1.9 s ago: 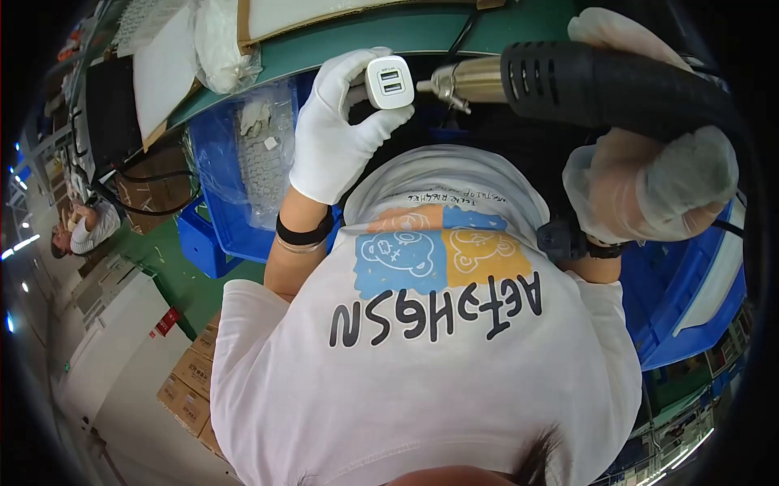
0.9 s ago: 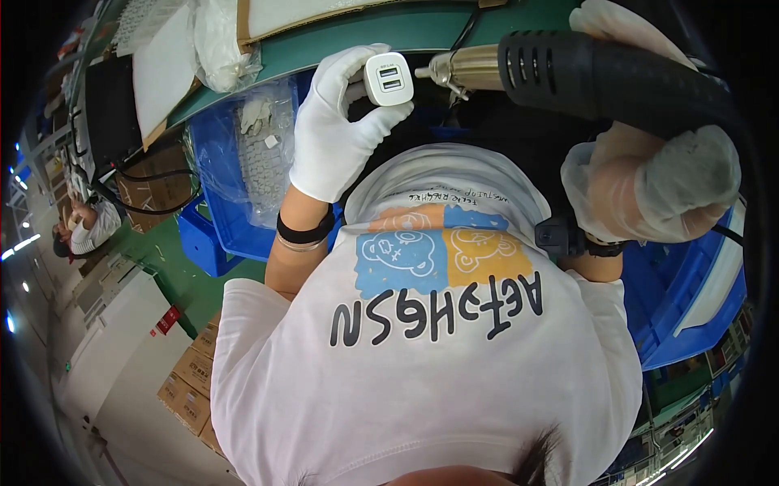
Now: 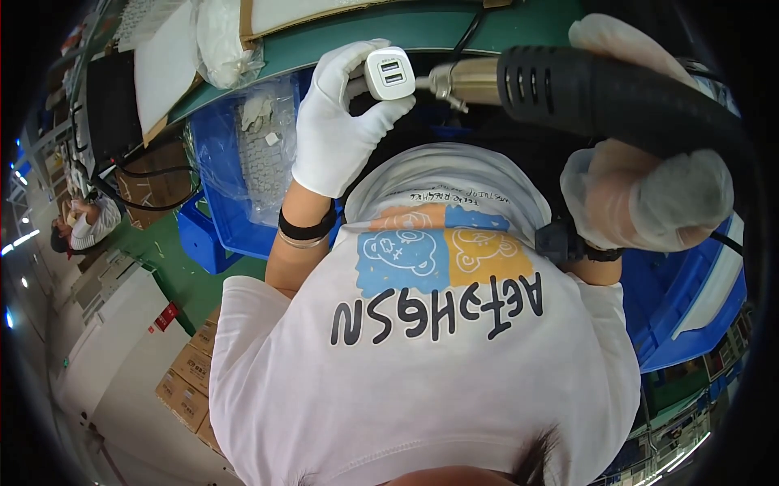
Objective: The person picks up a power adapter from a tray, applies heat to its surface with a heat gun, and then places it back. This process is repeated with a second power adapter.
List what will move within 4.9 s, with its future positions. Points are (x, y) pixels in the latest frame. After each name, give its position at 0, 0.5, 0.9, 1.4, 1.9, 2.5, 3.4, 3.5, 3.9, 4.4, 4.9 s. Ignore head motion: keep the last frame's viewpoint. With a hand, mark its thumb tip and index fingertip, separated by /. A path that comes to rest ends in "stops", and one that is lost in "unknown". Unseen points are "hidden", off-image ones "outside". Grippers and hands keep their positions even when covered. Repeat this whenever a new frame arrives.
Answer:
black heat gun with metal nozzle: (584, 92) (592, 89) (586, 73) (610, 85) (568, 96) (545, 75) (570, 94) (565, 92) (585, 99) (648, 106) (646, 96)
white dual-USB power adapter: (389, 74) (392, 74) (393, 73) (388, 72) (391, 74) (394, 77) (392, 72) (387, 72) (386, 72) (353, 60) (364, 57)
left hand: (408, 105)/(381, 48) (415, 102)/(379, 50) (416, 102)/(379, 50) (413, 101)/(382, 46) (416, 101)/(386, 47) (419, 103)/(390, 50) (421, 100)/(383, 49) (421, 100)/(382, 49) (422, 99)/(381, 48) (344, 65)/(373, 39) (317, 49)/(403, 39)
right hand: (709, 248)/(645, 107) (698, 229)/(586, 45) (708, 208)/(609, 47) (718, 218)/(641, 78) (716, 230)/(635, 80) (678, 258)/(608, 68) (672, 234)/(599, 65) (672, 238)/(596, 61) (706, 218)/(646, 69) (731, 212)/(688, 82) (732, 218)/(692, 75)

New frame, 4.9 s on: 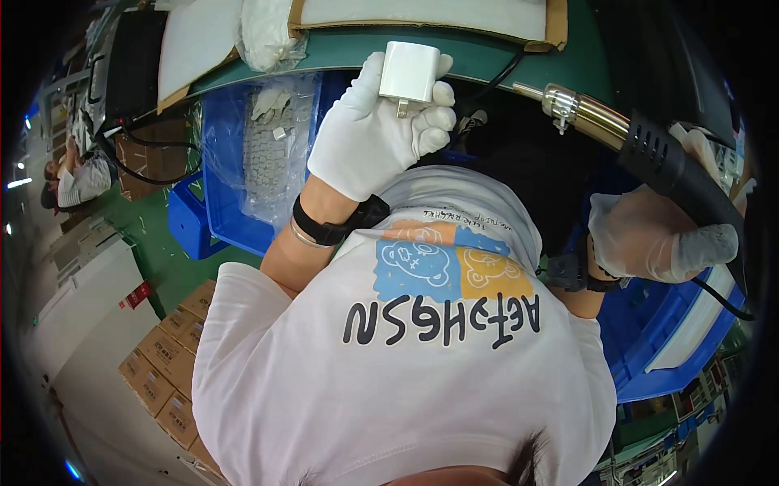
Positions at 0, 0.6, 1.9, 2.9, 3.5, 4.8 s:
black heat gun with metal nozzle: (651, 153) (660, 159) (673, 181) (669, 181) (661, 173) (616, 169)
white dual-USB power adapter: (409, 73) (399, 74) (164, 25) hidden hidden hidden
white dual-USB power adapter: hidden hidden outside outside outside (446, 102)
left hand: (367, 55)/(447, 64) (422, 99)/(380, 51) (173, 24)/(159, 14) outside outside (450, 135)/(439, 76)
right hand: (711, 258)/(695, 140) (725, 251)/(738, 178) (728, 245)/(738, 191) (724, 262)/(735, 194) (725, 251)/(740, 193) (699, 306)/(667, 156)

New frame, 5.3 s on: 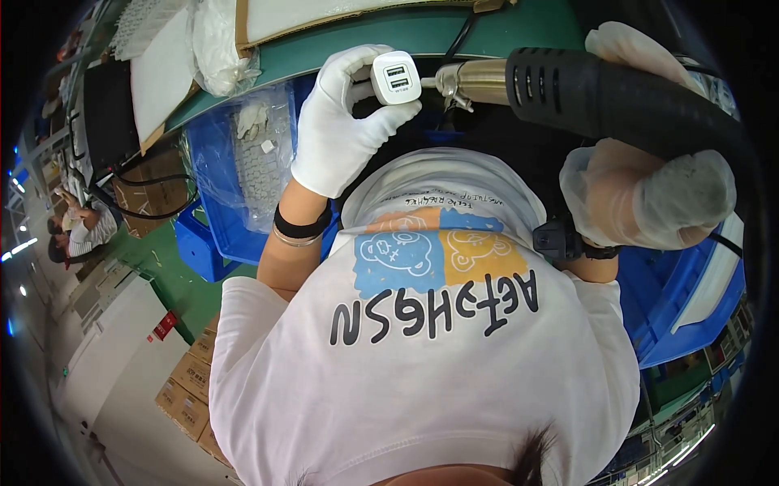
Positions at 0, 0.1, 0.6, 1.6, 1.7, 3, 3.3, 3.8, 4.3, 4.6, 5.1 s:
black heat gun with metal nozzle: (588, 95) (584, 108) (577, 109) (585, 93) (581, 100) (574, 96) (577, 81) (571, 94) (572, 97) (575, 102) (580, 100)
left hand: (413, 113)/(385, 56) (414, 112)/(386, 55) (416, 108)/(379, 51) (416, 105)/(387, 64) (416, 105)/(388, 64) (412, 108)/(392, 63) (416, 111)/(389, 64) (409, 110)/(381, 54) (400, 108)/(382, 53) stops
right hand: (705, 246)/(624, 71) (709, 244)/(642, 86) (709, 260)/(652, 102) (686, 247)/(623, 93) (687, 245)/(624, 92) (630, 152)/(641, 93) (620, 109)/(646, 92) (662, 150)/(678, 93) (669, 181)/(650, 65) (680, 219)/(629, 68) (680, 202)/(613, 57)

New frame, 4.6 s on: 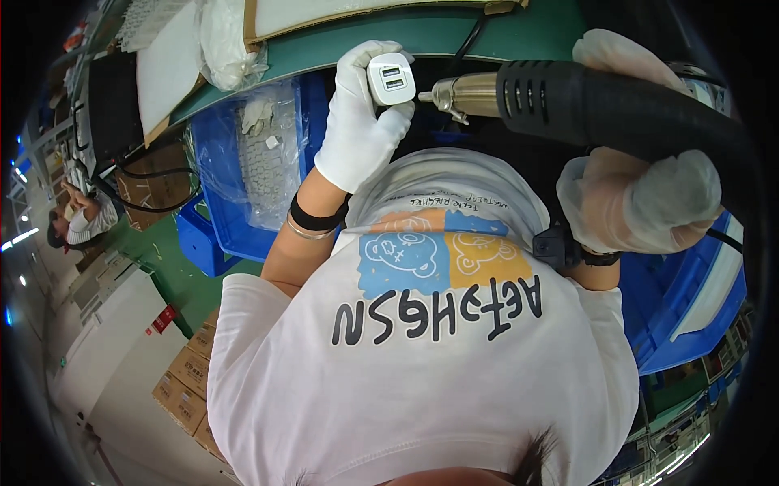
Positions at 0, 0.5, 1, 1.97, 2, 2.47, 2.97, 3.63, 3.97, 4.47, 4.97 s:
black heat gun with metal nozzle: (582, 104) (588, 103) (590, 110) hidden hidden hidden (591, 94) (594, 96) (582, 117) (604, 104) (614, 107)
white dual-USB power adapter: (391, 79) (392, 80) (394, 80) (402, 77) (402, 77) (398, 80) (395, 80) (393, 82) (393, 82) (385, 80) (378, 69)
left hand: (403, 104)/(388, 49) (404, 105)/(387, 49) (405, 104)/(387, 48) (419, 105)/(399, 45) (419, 105)/(399, 44) (427, 105)/(398, 51) (429, 103)/(395, 58) (431, 98)/(395, 62) (431, 100)/(393, 63) (429, 99)/(390, 61) (395, 79)/(397, 54)
right hand: (684, 225)/(637, 73) (685, 209)/(621, 61) (698, 192)/(616, 48) unknown

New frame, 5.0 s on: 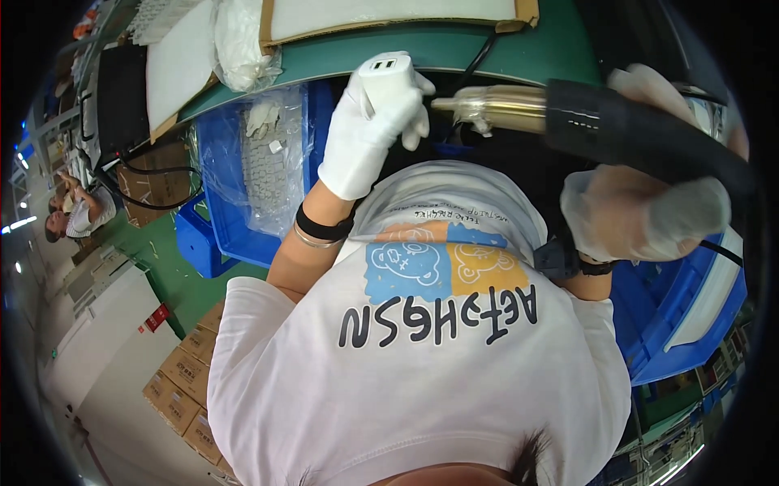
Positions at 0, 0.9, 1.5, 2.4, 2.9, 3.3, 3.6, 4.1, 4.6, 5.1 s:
black heat gun with metal nozzle: (611, 126) (656, 119) (661, 117) (679, 143) (667, 132) (672, 148) (658, 130) (675, 140) (638, 146) (607, 148)
white dual-USB power adapter: (389, 80) (398, 77) (298, 53) (163, 49) hidden hidden hidden hidden hidden hidden
white dual-USB power adapter: hidden hidden outside outside outside outside outside outside (418, 93) (419, 96)
left hand: (406, 91)/(408, 67) (421, 102)/(387, 52) (293, 71)/(258, 44) (158, 44)/(158, 42) outside outside outside (371, 28)/outside (441, 125)/(409, 64) (441, 128)/(409, 67)

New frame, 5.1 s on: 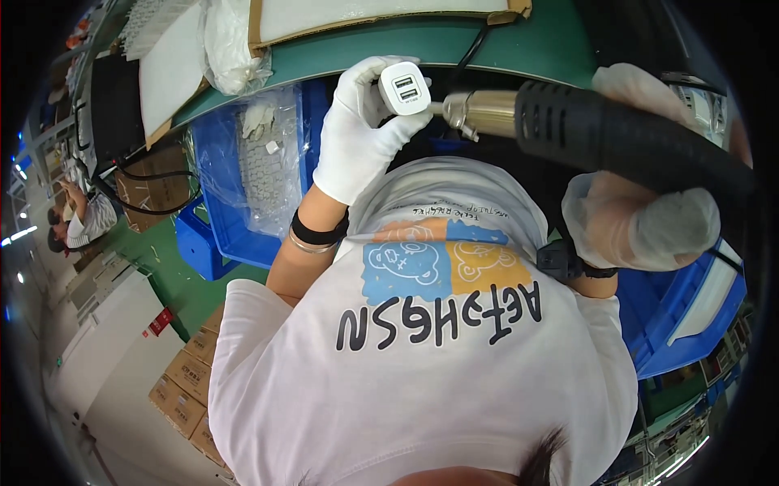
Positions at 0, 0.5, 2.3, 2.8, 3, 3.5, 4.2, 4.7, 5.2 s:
black heat gun with metal nozzle: (594, 131) (590, 114) (585, 102) (591, 117) (586, 106) (601, 106) (582, 112) (586, 107) (578, 104)
white dual-USB power adapter: (404, 90) (405, 90) (405, 90) (405, 90) (405, 91) (385, 101) (394, 94) stops
right hand: (698, 267)/(646, 95) (693, 253)/(637, 87) (698, 272)/(639, 106) (698, 229)/(618, 77) (713, 237)/(627, 86) (714, 173)/(647, 49) (701, 219)/(636, 60) (686, 230)/(617, 69) (676, 229)/(605, 64)

